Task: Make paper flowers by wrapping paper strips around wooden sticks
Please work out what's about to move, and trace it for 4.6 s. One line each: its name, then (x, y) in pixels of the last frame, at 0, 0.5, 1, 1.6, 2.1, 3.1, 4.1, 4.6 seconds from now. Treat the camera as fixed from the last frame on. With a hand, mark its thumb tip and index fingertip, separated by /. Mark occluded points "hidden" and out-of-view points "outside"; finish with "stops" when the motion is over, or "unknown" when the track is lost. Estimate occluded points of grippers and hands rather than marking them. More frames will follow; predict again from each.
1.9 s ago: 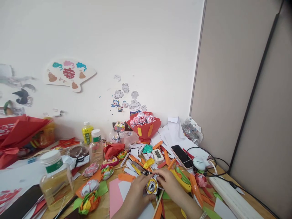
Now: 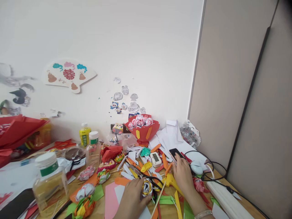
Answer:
right hand: (174, 163)/(174, 154) (163, 170)/(159, 166) (154, 181)/(150, 186) (155, 183)/(151, 186) (153, 182)/(150, 185) (154, 181)/(148, 182) stops

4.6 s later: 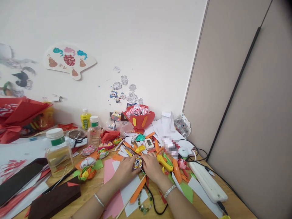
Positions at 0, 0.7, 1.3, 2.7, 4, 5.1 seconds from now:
right hand: (145, 160)/(140, 159) (144, 159)/(140, 160) (144, 158)/(141, 159) (169, 147)/(170, 146) (172, 145)/(170, 147) (169, 137)/(167, 139)

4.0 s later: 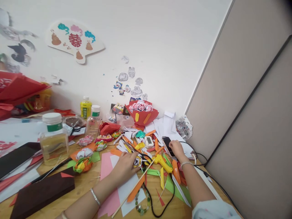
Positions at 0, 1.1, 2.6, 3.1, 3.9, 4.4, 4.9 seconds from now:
yellow and white paper flower: (138, 161) (138, 161) (137, 160) (136, 158) (140, 165) (138, 169) (137, 171)
left hand: (138, 166)/(139, 156) (138, 166)/(139, 156) (137, 162)/(139, 154) (137, 162)/(135, 151) (141, 156)/(139, 156) (141, 158)/(136, 160) (140, 160)/(134, 161)
right hand: (172, 145)/(169, 147) (171, 138)/(168, 139) (141, 154)/(138, 155) (141, 152)/(142, 151) (140, 154)/(139, 153) (137, 157)/(139, 158) (137, 161)/(138, 159)

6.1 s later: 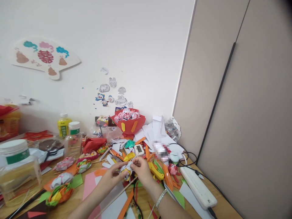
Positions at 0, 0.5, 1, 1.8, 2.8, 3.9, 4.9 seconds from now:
left hand: (127, 172)/(128, 164) (124, 182)/(131, 166) (125, 182)/(131, 167) (128, 179)/(130, 167) (121, 185)/(131, 166) (126, 180)/(129, 166) (127, 178)/(128, 167)
right hand: (129, 165)/(132, 164) (128, 167)/(130, 167) (130, 169)/(129, 167) (133, 169)/(127, 167) (132, 167)/(128, 170) (132, 167)/(131, 172) (131, 168)/(126, 169)

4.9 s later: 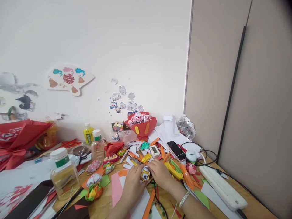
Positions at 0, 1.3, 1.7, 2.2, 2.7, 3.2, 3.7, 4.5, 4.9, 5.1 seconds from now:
left hand: (147, 177)/(147, 166) (146, 179)/(145, 170) (145, 178)/(144, 167) (145, 178)/(144, 165) (148, 184)/(148, 165) (150, 186)/(150, 168) (151, 186)/(152, 170) (146, 184)/(148, 167) (146, 184)/(150, 166) (147, 182)/(149, 166)
right hand: (150, 167)/(145, 169) (144, 174)/(146, 175) (144, 173)/(145, 171) (148, 166)/(145, 164) (148, 164)/(149, 167) (147, 168)/(148, 168) (149, 169)/(150, 169) (149, 168)/(149, 167) stops

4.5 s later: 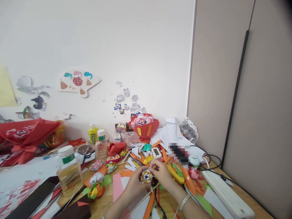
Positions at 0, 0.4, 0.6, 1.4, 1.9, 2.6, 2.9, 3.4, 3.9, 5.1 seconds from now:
yellow and white paper flower: (146, 176) (147, 177) (147, 177) (147, 176) (145, 173) (146, 176) (148, 176) (149, 189) (150, 190) (147, 178)
left hand: (147, 187)/(149, 169) (147, 186)/(151, 168) (148, 184)/(150, 168) (147, 181)/(148, 165) (147, 179)/(146, 165) (148, 187)/(150, 166) (147, 171)/(148, 166) (150, 179)/(147, 179) (149, 181)/(145, 180) (145, 184)/(150, 165)
right hand: (151, 170)/(150, 169) (152, 171)/(149, 168) (151, 169)/(149, 170) (151, 170)/(147, 170) (152, 169)/(148, 166) (150, 169)/(149, 169) (150, 168)/(153, 170) (148, 178)/(149, 175) (150, 180)/(150, 178) (148, 173)/(147, 172)

